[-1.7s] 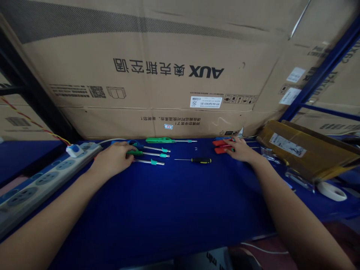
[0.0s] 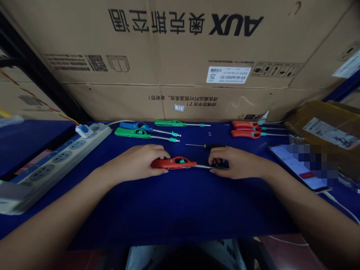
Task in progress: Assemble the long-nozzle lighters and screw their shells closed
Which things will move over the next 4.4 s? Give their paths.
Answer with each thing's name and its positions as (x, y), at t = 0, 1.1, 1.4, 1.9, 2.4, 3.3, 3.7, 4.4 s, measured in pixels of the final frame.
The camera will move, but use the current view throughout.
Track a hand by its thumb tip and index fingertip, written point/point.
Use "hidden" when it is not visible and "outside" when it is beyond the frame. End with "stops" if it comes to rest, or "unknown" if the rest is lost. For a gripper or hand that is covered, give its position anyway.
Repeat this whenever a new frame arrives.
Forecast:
red lighter shell half (cover): (173, 163) (186, 153) stops
red lighter shell half (base): (173, 167) (186, 173) (188, 168) (192, 170) (192, 177) (197, 187) (197, 187) (193, 185)
lighter mechanism with metal nozzle: (200, 166) (195, 171) (208, 165) (202, 167) (196, 168) (193, 167) (193, 163) (202, 177)
teal plastic trigger: (182, 160) (200, 168) (201, 167) (203, 166) (205, 164) (203, 164) (202, 161) hidden
left hand: (166, 171)/(171, 159) (179, 177)/(179, 171) (180, 167)/(186, 163) (182, 173)/(183, 166) (183, 182)/(183, 175) (181, 168)/(182, 164) (184, 165)/(185, 161) (182, 191)/(187, 180)
right hand: (212, 171)/(210, 168) (206, 178)/(205, 170) (207, 171)/(205, 170) (202, 173)/(201, 167) (204, 180)/(201, 168) (208, 165)/(206, 164) (202, 165)/(196, 156) (203, 183)/(199, 181)

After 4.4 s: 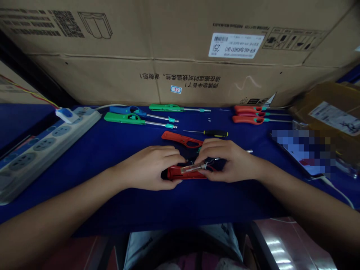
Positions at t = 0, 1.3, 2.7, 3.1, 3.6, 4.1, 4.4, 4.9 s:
red lighter shell half (base): (190, 173) (196, 169) (194, 167) (195, 163) (192, 165) (191, 165) (191, 166) (191, 160)
lighter mechanism with metal nozzle: (200, 165) (205, 160) (199, 161) (204, 158) (197, 163) (196, 164) (196, 164) (200, 161)
left hand: (179, 179)/(184, 167) (184, 173)/(189, 169) (187, 173)/(196, 168) (184, 171)/(192, 167) (183, 169)/(189, 165) (183, 167)/(190, 165) (183, 167)/(191, 163) (181, 166)/(191, 159)
right hand: (201, 171)/(197, 169) (225, 156)/(219, 155) (197, 151)/(194, 151) (206, 145)/(206, 145) (203, 159)/(196, 158) (201, 161)/(193, 163) (200, 161)/(193, 163) (213, 162)/(204, 157)

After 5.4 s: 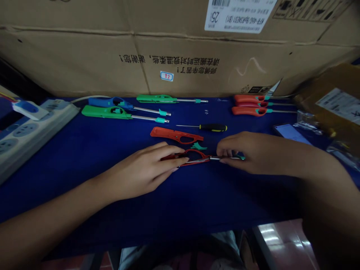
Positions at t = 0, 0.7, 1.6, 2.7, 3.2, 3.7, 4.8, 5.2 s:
lighter mechanism with metal nozzle: (202, 159) (198, 159) (188, 164) (190, 165) (193, 166) (191, 167) stops
left hand: (175, 167)/(190, 162) (169, 163)/(188, 161) (173, 164)/(184, 164) (165, 169)/(189, 166) (166, 170)/(188, 166) (171, 169)/(187, 167) (173, 170)/(186, 170) (173, 170)/(188, 169)
right hand: (224, 159)/(221, 165) (218, 158)/(210, 164) (194, 163)/(190, 164) (199, 164)/(194, 168) (204, 163)/(198, 167) (200, 163)/(194, 167) (196, 166)/(189, 170) (197, 165)/(189, 170)

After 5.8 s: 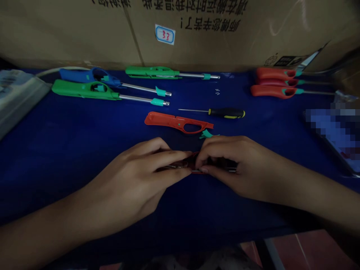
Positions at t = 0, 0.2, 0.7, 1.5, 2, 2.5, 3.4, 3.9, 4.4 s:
lighter mechanism with metal nozzle: (197, 170) (198, 171) (203, 170) (202, 172) (200, 172) (200, 173) (200, 175) (201, 174) (217, 164)
left hand: (173, 173)/(194, 173) (172, 177)/(196, 175) (167, 179)/(191, 173) (167, 179)/(191, 173) (168, 179)/(192, 173) (171, 181)/(192, 173) (171, 181)/(193, 173) (171, 184)/(193, 174) (167, 170)/(192, 165)
right hand: (207, 165)/(197, 171) (207, 167)/(199, 173) (216, 163)/(212, 169) (216, 170)/(210, 175) (211, 171)/(208, 174) (207, 173)/(205, 174) (210, 170)/(206, 173) (210, 168)/(206, 172) (217, 137)/(217, 133)

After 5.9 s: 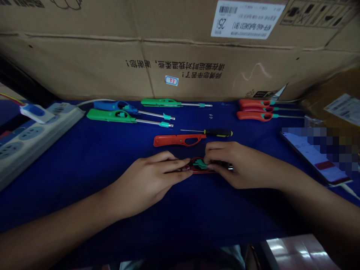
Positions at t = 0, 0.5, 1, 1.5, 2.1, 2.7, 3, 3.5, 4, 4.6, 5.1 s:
lighter mechanism with metal nozzle: (207, 170) (207, 172) (207, 175) (206, 173) (201, 174) stops
right hand: (214, 166)/(211, 173) (216, 168)/(214, 176) (215, 172)/(215, 179) (209, 172)/(213, 179) (207, 173)/(207, 179) (208, 174)/(206, 180) (207, 171)/(208, 178) (207, 169)/(207, 176) (209, 169)/(208, 175) stops

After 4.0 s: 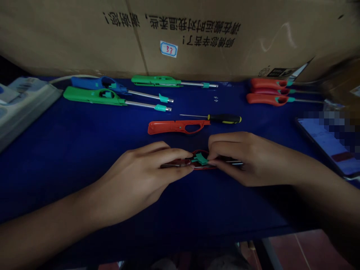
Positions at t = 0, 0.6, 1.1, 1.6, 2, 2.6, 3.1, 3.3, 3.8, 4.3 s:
left hand: (177, 170)/(197, 169) (178, 171)/(197, 170) (177, 171)/(198, 170) (178, 169)/(198, 169) (176, 169)/(197, 169) (172, 172)/(198, 170) (173, 172)/(197, 172) (172, 176)/(196, 175) (178, 181)/(197, 175) (177, 182)/(197, 176)
right hand: (213, 162)/(213, 169) (214, 160)/(213, 167) (215, 160)/(215, 167) (213, 160)/(212, 167) (212, 158)/(209, 165) (206, 167)/(209, 167) (210, 166)/(210, 171) (208, 170)/(209, 173) (209, 168)/(212, 172) (206, 170)/(210, 162)

